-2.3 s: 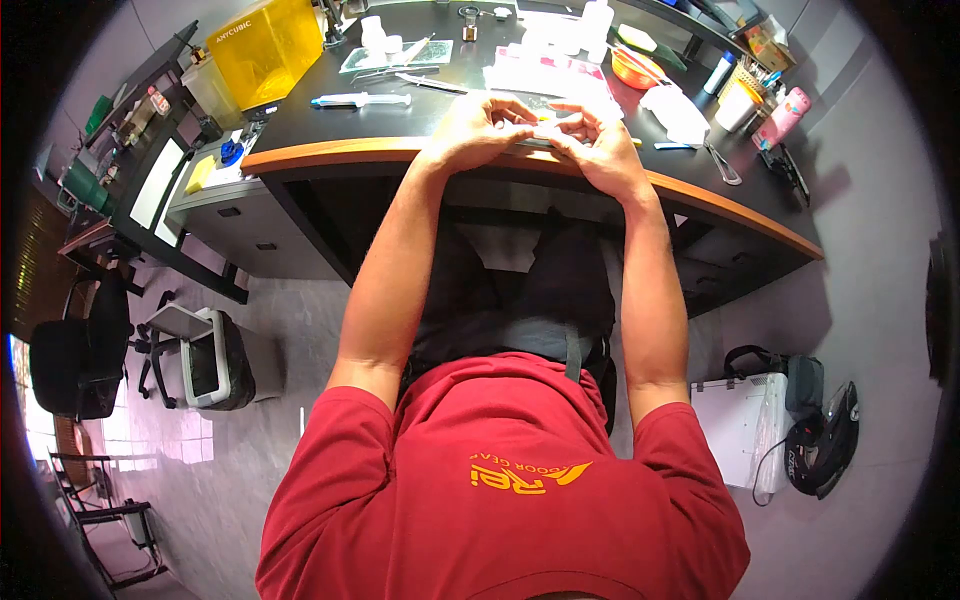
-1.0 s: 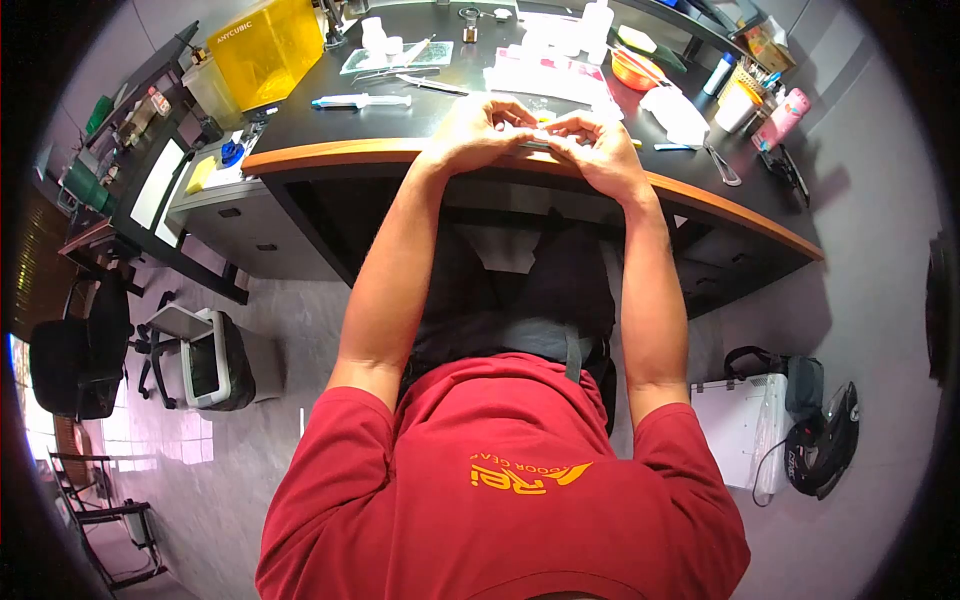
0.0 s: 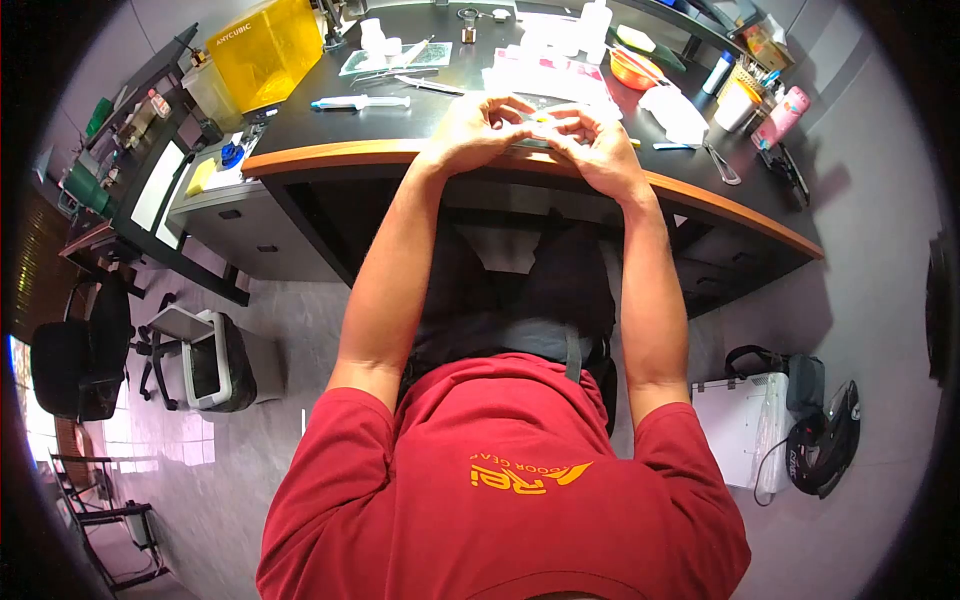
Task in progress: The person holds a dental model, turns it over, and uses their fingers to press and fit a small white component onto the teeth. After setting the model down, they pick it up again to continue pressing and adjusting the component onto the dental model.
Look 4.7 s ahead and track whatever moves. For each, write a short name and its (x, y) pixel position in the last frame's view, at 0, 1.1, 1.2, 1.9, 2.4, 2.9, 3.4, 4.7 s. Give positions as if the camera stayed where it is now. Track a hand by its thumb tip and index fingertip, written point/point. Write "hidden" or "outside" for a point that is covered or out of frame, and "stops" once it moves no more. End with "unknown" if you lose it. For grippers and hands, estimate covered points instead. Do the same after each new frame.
pink and white dental model: (537, 127) (537, 117) (536, 117) (537, 121) (526, 259) (544, 296) (546, 303) (544, 309)
left hand: (533, 132)/(530, 124) (528, 121)/(520, 115) (528, 121)/(520, 114) (535, 134)/(526, 119) (528, 282)/(525, 243) (533, 314)/(536, 289) (538, 324)/(541, 296) (534, 328)/(530, 298)
right hand: (549, 138)/(547, 124) (662, 114)/(665, 109) (644, 113)/(644, 107) (547, 127)/(546, 118) (545, 255)/(544, 235) (557, 306)/(568, 294) (563, 311)/(570, 291) (568, 311)/(556, 296)

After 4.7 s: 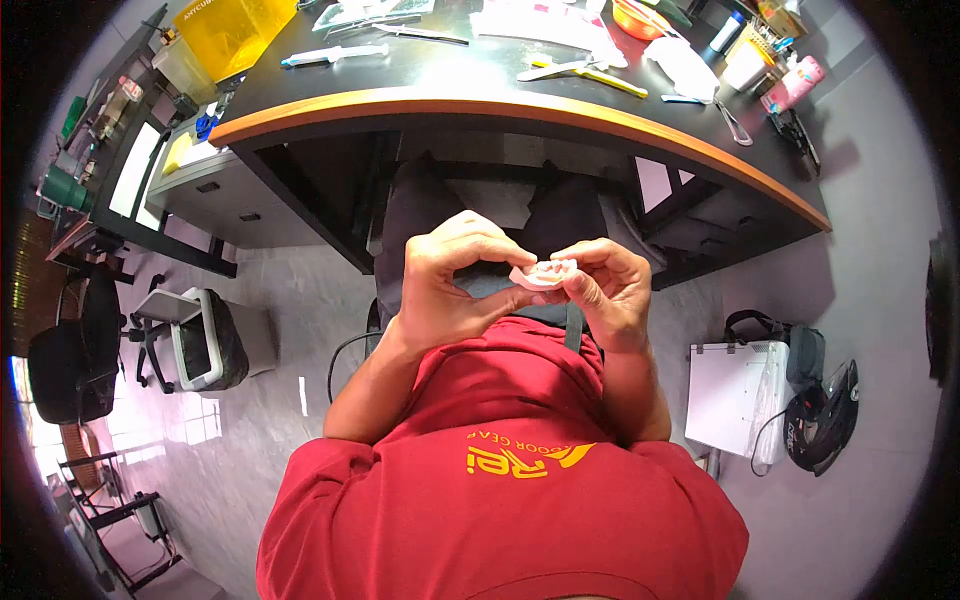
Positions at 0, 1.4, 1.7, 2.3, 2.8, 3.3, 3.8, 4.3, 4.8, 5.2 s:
left hand: (532, 295)/(527, 261) (527, 271)/(526, 246) (528, 268)/(527, 241) (526, 267)/(527, 245) (516, 268)/(522, 256) (518, 267)/(516, 233) (517, 268)/(503, 202) (516, 269)/(508, 206) (515, 270)/(509, 205) (520, 266)/(505, 196)
right hand: (571, 278)/(557, 258) (556, 263)/(554, 246) (558, 264)/(557, 250) (557, 265)/(555, 249) (559, 267)/(554, 254) (550, 270)/(552, 255) (547, 286)/(555, 242) (544, 294)/(554, 247) stops

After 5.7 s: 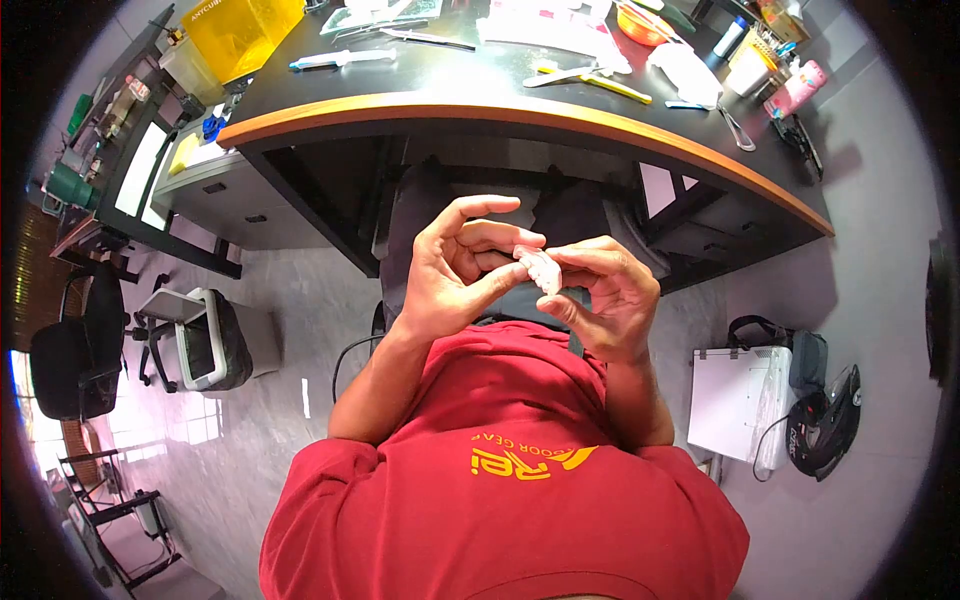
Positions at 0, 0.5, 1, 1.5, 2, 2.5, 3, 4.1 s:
left hand: (526, 269)/(514, 201) (525, 274)/(528, 242) (537, 288)/(538, 259) stops
right hand: (540, 303)/(559, 253) (565, 277)/(561, 259) (580, 257)/(567, 250) (554, 285)/(562, 258) stops

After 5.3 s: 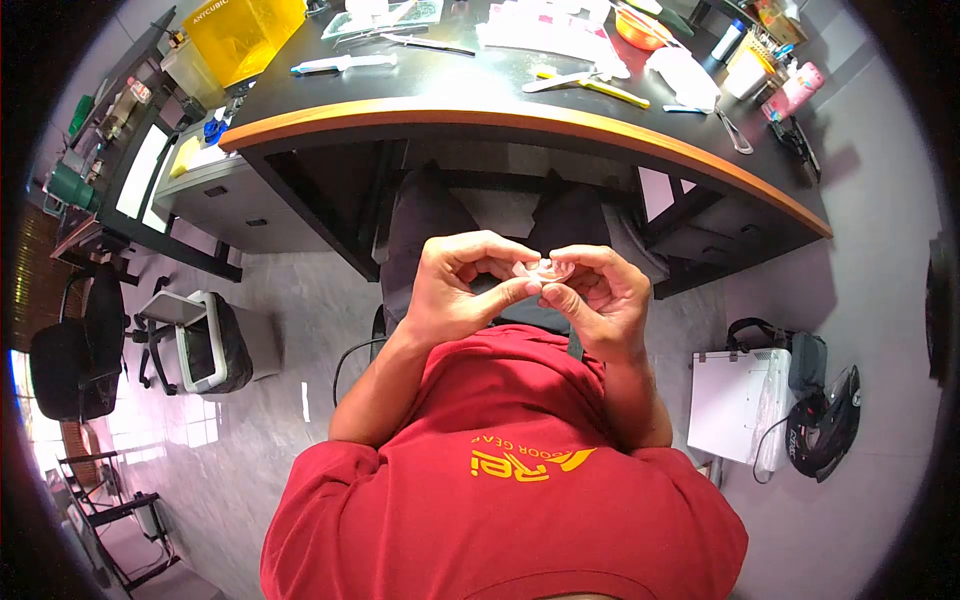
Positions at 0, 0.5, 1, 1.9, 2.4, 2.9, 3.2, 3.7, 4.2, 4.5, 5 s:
pink and white dental model: (543, 271) (541, 272) (540, 271) (540, 269) (545, 274) (540, 271) (542, 271) (540, 267) (522, 251) (529, 262) (531, 265)
left hand: (533, 289)/(534, 260) (532, 290)/(533, 262) (532, 290)/(533, 262) (532, 288)/(531, 258) (534, 297)/(535, 266) (529, 291)/(530, 262) (534, 291)/(532, 259) (534, 288)/(528, 261) (513, 270)/(511, 246) (518, 287)/(516, 254) (520, 287)/(519, 258)
right hand: (548, 292)/(555, 259) (546, 291)/(552, 259) (544, 292)/(551, 259) (548, 291)/(561, 258) (755, 577)/(735, 553) (764, 592)/(743, 554) (789, 569)/(767, 526) (855, 363)/(831, 355) (632, 361)/(634, 368) (623, 368)/(622, 379) (623, 260)/(623, 256)

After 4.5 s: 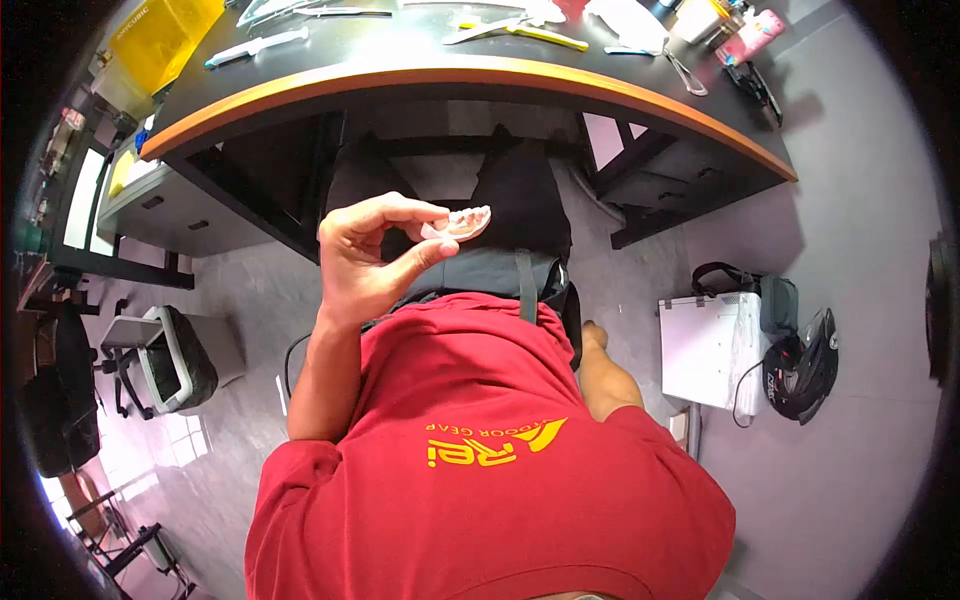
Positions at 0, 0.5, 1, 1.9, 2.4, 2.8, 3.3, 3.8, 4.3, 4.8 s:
pink and white dental model: (458, 225) (459, 229) (453, 226) (464, 233) (469, 235) (475, 240) (481, 244) (501, 263) (486, 253) (490, 253)
left hand: (448, 254)/(441, 218) (450, 254)/(444, 223) (446, 255)/(436, 220) (460, 260)/(450, 226) (459, 262)/(451, 231) (464, 264)/(458, 234) (473, 271)/(466, 236) (487, 287)/(487, 254) (476, 278)/(471, 246) (473, 267)/(469, 221)
right hand: (587, 322)/(587, 334) (574, 212)/(574, 208) (573, 190)/(560, 177) (556, 261)/(556, 258) (558, 250)/(557, 244) (553, 293)/(556, 286) (551, 247)/(549, 230) (518, 281)/(519, 238) (503, 266)/(509, 237) (501, 268)/(512, 246)

